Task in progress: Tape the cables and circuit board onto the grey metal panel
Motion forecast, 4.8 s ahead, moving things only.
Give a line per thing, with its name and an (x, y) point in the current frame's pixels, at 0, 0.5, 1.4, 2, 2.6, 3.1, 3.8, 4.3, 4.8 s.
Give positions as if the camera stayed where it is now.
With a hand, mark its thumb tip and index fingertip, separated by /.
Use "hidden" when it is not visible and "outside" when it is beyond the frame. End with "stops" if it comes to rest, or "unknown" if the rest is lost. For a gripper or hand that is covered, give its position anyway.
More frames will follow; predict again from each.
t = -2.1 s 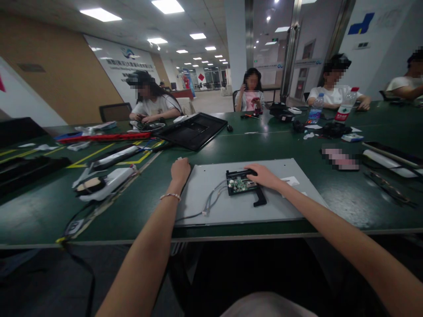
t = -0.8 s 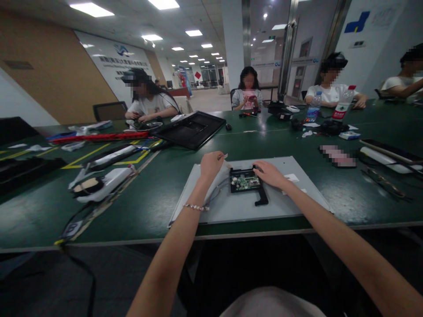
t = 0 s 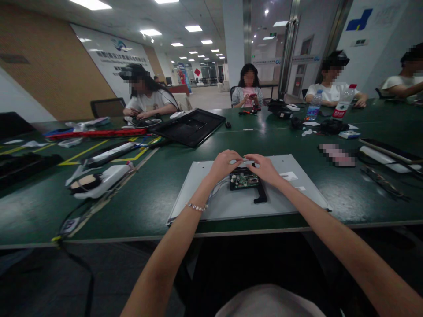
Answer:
left hand: (241, 161)/(244, 162) (243, 161)/(246, 161) (235, 167)/(237, 169) (233, 167)/(237, 170) (230, 166)/(236, 165) (228, 158)/(234, 158) (235, 158)/(238, 157) (244, 164)/(249, 161) (226, 143)/(227, 138)
right hand: (248, 166)/(243, 158) (247, 161)/(247, 161) (252, 166)/(249, 168) (250, 166)/(246, 167) (250, 165)/(245, 163) (249, 166)/(244, 165) (253, 160)/(245, 157) (249, 164)/(242, 159) (244, 159)/(239, 159)

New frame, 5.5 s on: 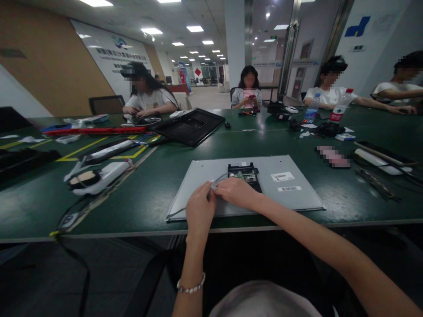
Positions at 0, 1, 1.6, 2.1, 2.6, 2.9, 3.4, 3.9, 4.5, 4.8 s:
grey metal panel: (243, 187) (243, 187) (243, 187) (243, 187) (243, 187) (243, 187) (243, 187) (232, 188) (188, 185) (179, 183)
grey cables: (217, 180) (129, 188) stops
left hand: (212, 190)/(215, 183) (214, 193)/(215, 188) (216, 193)/(213, 187) (216, 192)/(211, 183) (261, 214)/(266, 211) (260, 214)/(265, 212) (220, 203)/(222, 192) (221, 206)/(222, 195) (220, 211)/(222, 197) (219, 212)/(218, 195)
right hand: (220, 194)/(220, 197) (218, 215)/(216, 196) (226, 223)/(224, 207) (227, 225)/(224, 208) (233, 222)/(220, 209) (231, 221)/(220, 206) (286, 200)/(285, 186) (282, 213)/(287, 193) (232, 223)/(237, 194) (223, 217)/(227, 191)

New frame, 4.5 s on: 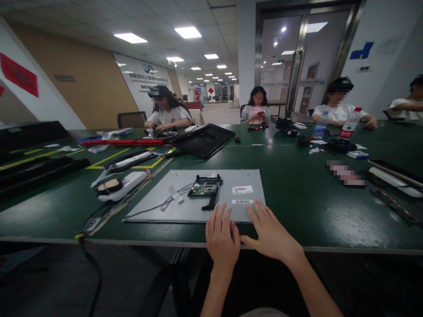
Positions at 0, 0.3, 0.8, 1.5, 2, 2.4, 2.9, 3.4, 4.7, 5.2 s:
grey metal panel: (202, 195) (194, 193) (193, 192) (193, 192) (193, 192) (193, 192) (193, 192) (208, 193) (243, 193) (251, 194)
circuit board in black bracket: (205, 188) (205, 188) (196, 185) (189, 178) (188, 177) (203, 177) (244, 177) stops
white tape strip: (176, 195) (176, 195) (176, 195) (176, 195) (168, 182) (183, 171) (192, 165) stops
left hand: (231, 224)/(233, 209) (230, 224)/(230, 207) (203, 201)/(195, 188) (197, 188)/(189, 178) (167, 183)/(166, 186) unknown
right hand: (242, 237)/(248, 208) (233, 230)/(237, 204) (231, 226)/(233, 207) (232, 225)/(233, 207) (232, 225)/(233, 207) (232, 225)/(233, 207) (233, 222)/(235, 205) (251, 220)/(253, 205) (298, 206)/(297, 199) (296, 208)/(296, 198)

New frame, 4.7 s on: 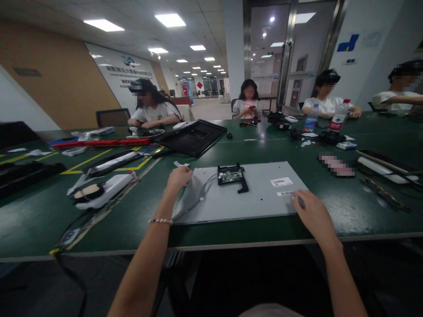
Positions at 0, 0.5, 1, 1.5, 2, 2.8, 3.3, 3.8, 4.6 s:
grey metal panel: (238, 191) (246, 191) (251, 191) (255, 192) stops
circuit board in black bracket: (231, 176) (231, 176) (231, 176) (231, 176) (245, 176) (252, 178) (254, 181) (255, 184) (253, 184)
left hand: (193, 173)/(192, 174) (197, 173)/(197, 174) (204, 176)/(203, 176) (220, 166)/(216, 165) (233, 176)/(231, 164) (239, 185)/(236, 165) (243, 188)/(240, 168) (244, 191)/(243, 170) (190, 163)/(191, 164)
right hand: (293, 200)/(291, 194) (291, 202)/(291, 192) (288, 202)/(286, 195) (263, 167)/(261, 166) (257, 172)/(253, 169) (257, 175)/(254, 163) (260, 179)/(254, 164) (261, 173)/(257, 166) (262, 167)/(257, 169)

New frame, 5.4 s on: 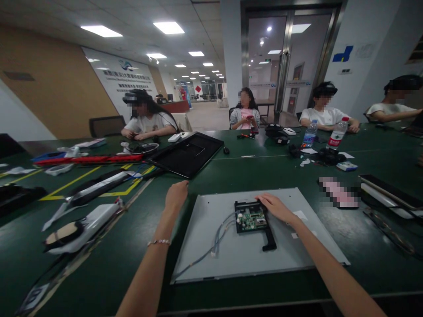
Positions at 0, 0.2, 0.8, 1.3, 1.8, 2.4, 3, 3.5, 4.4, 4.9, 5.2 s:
white tape strip: (188, 182) (195, 186) (232, 207) (243, 216) (248, 216) (248, 217) (253, 208) (248, 206) (246, 207) (229, 218) (231, 220)
left hand: (187, 186)/(190, 183) (203, 188)/(208, 186) (230, 205)/(235, 201) (239, 208)/(243, 202) (242, 210)/(248, 202) (241, 208)/(246, 203) (233, 211)/(238, 206) (227, 206)/(234, 200) (231, 204)/(233, 199) (222, 205)/(225, 202) (223, 205)/(225, 203)
right hand: (261, 198)/(254, 199) (260, 198)/(254, 200) (257, 203)/(251, 198) (246, 210)/(239, 202) (247, 208)/(243, 203) (248, 205)/(247, 204) (264, 196)/(259, 197) (260, 200)/(256, 200) (258, 198)/(253, 196) (236, 224)/(230, 221) (237, 221)/(229, 214)

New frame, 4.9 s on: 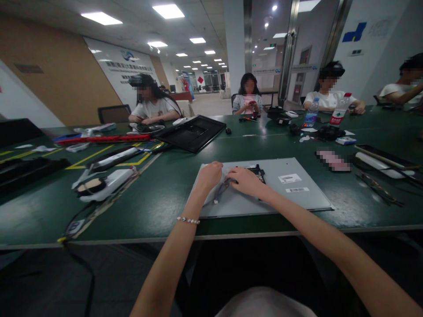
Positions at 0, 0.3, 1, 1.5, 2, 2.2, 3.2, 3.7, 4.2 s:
grey metal panel: (252, 187) (252, 187) (252, 187) (252, 187) (252, 187) (252, 187) (252, 187) (250, 188) (237, 187)
white tape strip: (224, 173) (226, 175) (223, 177) (225, 185) stops
left hand: (219, 169)/(223, 168) (220, 169)/(223, 168) (222, 166)/(224, 166) (226, 181)/(227, 180) (227, 189)/(230, 178) (228, 190)/(231, 175) (229, 178)/(231, 159) (288, 216)/(290, 198) (275, 209)/(273, 197)
right hand: (231, 182)/(226, 180) (232, 180)/(226, 175) (232, 186)/(227, 188) (229, 191)/(227, 194) (231, 193)/(231, 198) (235, 185)/(231, 190) (266, 155)/(260, 157) (272, 166)/(279, 161) (261, 168)/(264, 157)

